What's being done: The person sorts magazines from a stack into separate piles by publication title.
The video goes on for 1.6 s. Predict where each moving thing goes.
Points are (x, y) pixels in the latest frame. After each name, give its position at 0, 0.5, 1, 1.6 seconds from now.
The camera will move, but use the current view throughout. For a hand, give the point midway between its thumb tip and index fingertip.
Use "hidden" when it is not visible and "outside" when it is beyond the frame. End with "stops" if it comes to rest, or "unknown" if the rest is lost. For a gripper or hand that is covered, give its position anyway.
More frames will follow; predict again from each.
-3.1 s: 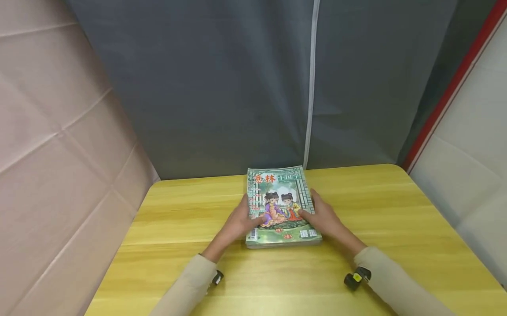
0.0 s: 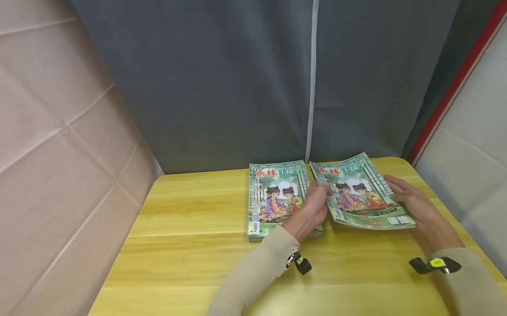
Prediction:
left hand: (331, 186) (334, 184) (326, 181) (311, 178)

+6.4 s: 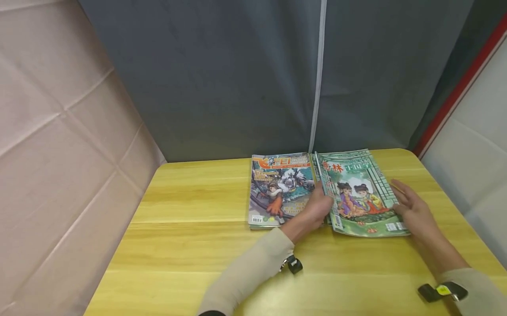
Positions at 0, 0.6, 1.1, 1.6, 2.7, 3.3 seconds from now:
left hand: (334, 190) (334, 184) (331, 184) (335, 181) (316, 164) (279, 169)
right hand: (396, 190) (392, 188) (388, 192) (388, 193) (381, 182) (339, 186)

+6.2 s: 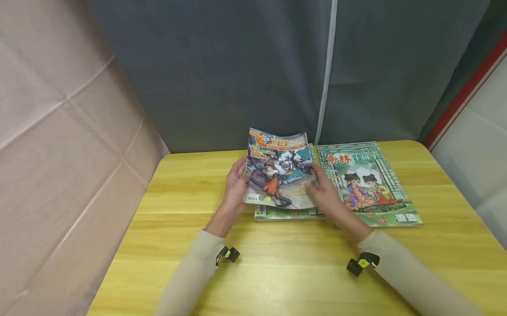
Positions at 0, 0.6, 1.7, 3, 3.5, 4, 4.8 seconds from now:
comic magazine with orange title: (280, 172) (244, 173) (217, 180) stops
left hand: (247, 165) (211, 166) (185, 175) (193, 170) (233, 168) (259, 173) (262, 173)
right hand: (309, 172) (273, 180) (241, 188) (243, 190) (270, 184) (294, 185) (313, 174)

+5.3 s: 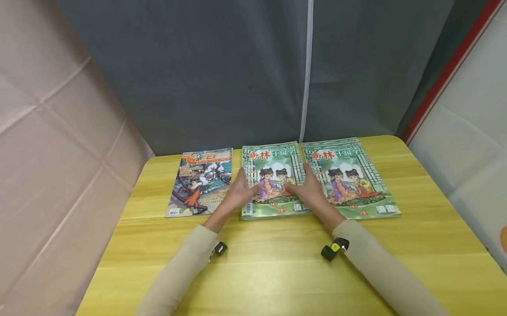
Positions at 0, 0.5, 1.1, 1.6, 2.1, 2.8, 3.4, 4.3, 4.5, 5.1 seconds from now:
green magazine with two girls on the cover: (274, 178) (275, 179) (278, 178) (288, 172) (317, 176) (348, 189) (350, 187) stops
left hand: (250, 175) (251, 171) (248, 172) (255, 168) (282, 173) (314, 184) (320, 179) (327, 177) (327, 172) (292, 158)
right hand: (297, 172) (299, 171) (306, 170) (320, 167) (350, 170) unknown

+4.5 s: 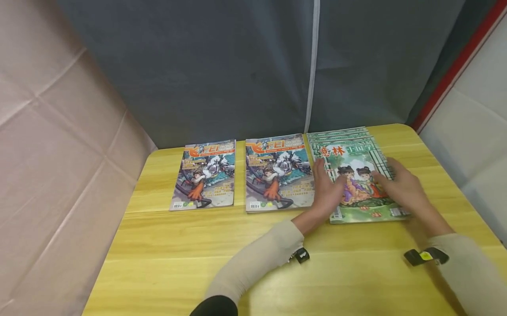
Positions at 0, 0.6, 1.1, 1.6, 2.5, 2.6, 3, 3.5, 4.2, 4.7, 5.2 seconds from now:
comic magazine with orange title: (278, 171) (278, 171) (278, 171) (279, 170) (280, 171) (281, 170) (280, 166) (269, 169) (224, 179) (206, 186) (203, 188)
left hand: (334, 164) (298, 150) (253, 153) (249, 162) (251, 161) (250, 161) (249, 160) (236, 161) (194, 171) (174, 177) (172, 180)
right hand: (386, 163) (347, 161) (316, 167) (301, 173) (305, 172) (306, 171) (311, 169) (305, 169) (253, 178) (231, 185) (227, 186)

